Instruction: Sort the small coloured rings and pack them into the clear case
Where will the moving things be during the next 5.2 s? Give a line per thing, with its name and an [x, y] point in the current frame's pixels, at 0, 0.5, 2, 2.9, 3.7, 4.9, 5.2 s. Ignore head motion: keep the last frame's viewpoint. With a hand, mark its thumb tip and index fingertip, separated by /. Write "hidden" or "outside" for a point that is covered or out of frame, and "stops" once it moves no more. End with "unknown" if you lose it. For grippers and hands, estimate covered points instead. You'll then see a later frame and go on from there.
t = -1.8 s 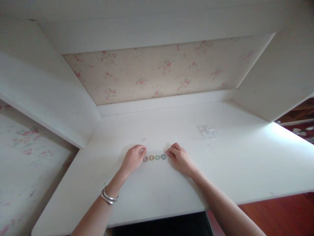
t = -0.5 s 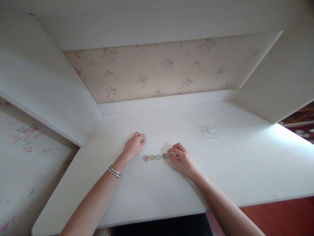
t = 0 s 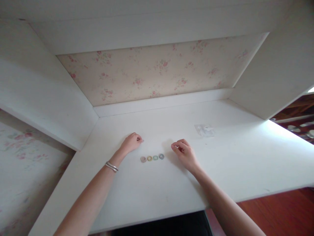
clear plastic compartment case: [205, 131] [205, 131] [203, 131] [134, 148] [134, 149] [148, 145] [148, 144]
clear plastic case lid: [205, 130] [205, 130] [203, 129] [137, 146] [169, 136] [180, 139] [176, 139]
small dark ring: [143, 141] [153, 148] hidden hidden hidden hidden hidden
left hand: [143, 140]/[141, 141] [153, 147]/[153, 149] [139, 151]/[140, 150] [140, 155]/[132, 139] [141, 154]/[132, 139] [148, 153]/[146, 138] [147, 153]/[145, 137]
right hand: [173, 146]/[171, 148] [174, 146]/[172, 147] [198, 132]/[206, 126] [135, 152]/[137, 141] [175, 131]/[173, 137] [185, 136]/[184, 137] [179, 136]/[178, 137]

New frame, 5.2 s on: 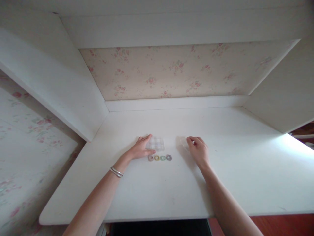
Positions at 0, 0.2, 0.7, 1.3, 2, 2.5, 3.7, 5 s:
small pink ring: [151, 158] [151, 158] [151, 158] [151, 158] [151, 158] [150, 150] [153, 148] [153, 148]
left hand: [155, 152]/[153, 136] [148, 147]/[147, 138] [141, 150]/[144, 151] [145, 154]/[147, 155] [150, 160]/[153, 159] [149, 148]/[151, 148] [150, 159]/[152, 159] [152, 146]/[152, 146]
right hand: [189, 139]/[187, 140] [169, 149]/[167, 150] [150, 160]/[149, 160] [154, 154]/[152, 154] [162, 146]/[161, 147] [155, 160]/[152, 158] [159, 149]/[157, 148] [154, 162]/[154, 164]

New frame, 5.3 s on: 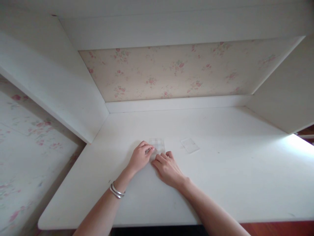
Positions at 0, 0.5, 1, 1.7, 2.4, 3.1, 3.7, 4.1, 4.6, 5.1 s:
small yellow ring: [157, 160] [157, 160] [157, 160] hidden hidden [159, 160] [159, 160] [159, 160] [160, 160] [157, 152]
left hand: [153, 148]/[155, 148] [152, 160]/[154, 162] [152, 166]/[153, 168] [155, 150]/[155, 152] [154, 153]/[155, 154] [158, 162]/[159, 164] [157, 162]/[158, 164] [158, 163]/[158, 164] [158, 161]/[160, 162] [157, 153]/[157, 153]
right hand: [156, 165]/[155, 166] [161, 155]/[159, 156] [158, 149]/[156, 149] [160, 164]/[158, 164] [160, 161]/[157, 163] [165, 149]/[162, 149] [169, 147]/[166, 148] [166, 151]/[163, 151] [166, 151]/[163, 151] [161, 162]/[161, 164]

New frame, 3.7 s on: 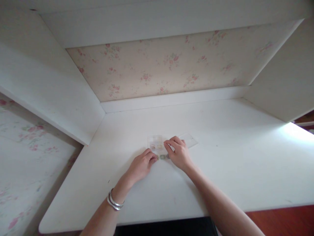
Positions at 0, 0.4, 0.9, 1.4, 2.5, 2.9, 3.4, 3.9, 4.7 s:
small yellow ring: [158, 157] [158, 157] [158, 157] [155, 149] [160, 147] stops
left hand: [155, 159]/[156, 161] [156, 160]/[157, 161] [156, 158]/[158, 160] [154, 150]/[155, 150] [152, 156]/[155, 158] [153, 161]/[155, 160] [153, 161]/[154, 159] [155, 162]/[157, 165] [154, 151]/[156, 151]
right hand: [166, 144]/[164, 144] [164, 148]/[161, 148] [164, 148]/[161, 148] [159, 160]/[159, 161] [159, 159]/[157, 162] [157, 162]/[156, 161] [158, 158]/[157, 160] [164, 147]/[162, 146] [165, 153]/[163, 155]

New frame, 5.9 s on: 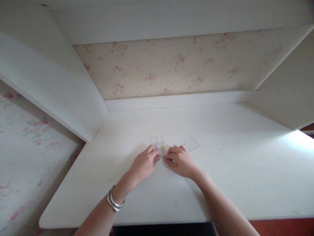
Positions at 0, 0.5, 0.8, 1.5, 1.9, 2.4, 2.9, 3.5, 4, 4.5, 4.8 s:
small green ring: [164, 158] [165, 158] [165, 157] [167, 137] [160, 140] stops
left hand: [158, 157]/[159, 159] [161, 148]/[163, 149] [161, 160]/[164, 162] [163, 162]/[164, 163] [159, 152]/[160, 154] [160, 137]/[161, 138] [155, 149]/[157, 150] [159, 154]/[161, 156] [165, 160]/[167, 162] [172, 161]/[173, 160] [172, 160]/[173, 160]
right hand: [167, 159]/[165, 162] [167, 160]/[165, 162] [168, 155]/[166, 157] [168, 138]/[166, 138] [170, 157]/[168, 157] [167, 163]/[167, 166] [167, 161]/[166, 162] [163, 139]/[161, 139] [177, 148]/[175, 150] [177, 151]/[174, 153] [176, 153]/[173, 155]

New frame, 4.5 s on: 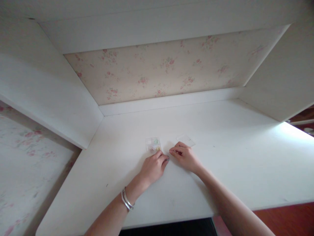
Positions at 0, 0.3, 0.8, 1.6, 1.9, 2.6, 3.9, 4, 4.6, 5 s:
small blue-grey ring: [168, 157] [168, 157] [167, 156] [150, 141] stops
left hand: [167, 161]/[169, 160] [167, 161]/[168, 161] [167, 159]/[168, 159] [150, 140]/[150, 141] [149, 139]/[150, 140] [163, 159]/[166, 160] [160, 154]/[162, 156] [158, 151]/[159, 153] [148, 140]/[150, 141] [153, 153]/[156, 152]
right hand: [172, 151]/[169, 153] [170, 153]/[168, 155] [171, 151]/[169, 154] [169, 159]/[165, 158] [170, 158]/[166, 160] [169, 154]/[167, 154] [166, 156]/[164, 157] [166, 162]/[163, 160] [168, 160]/[164, 162] [167, 155]/[164, 156]

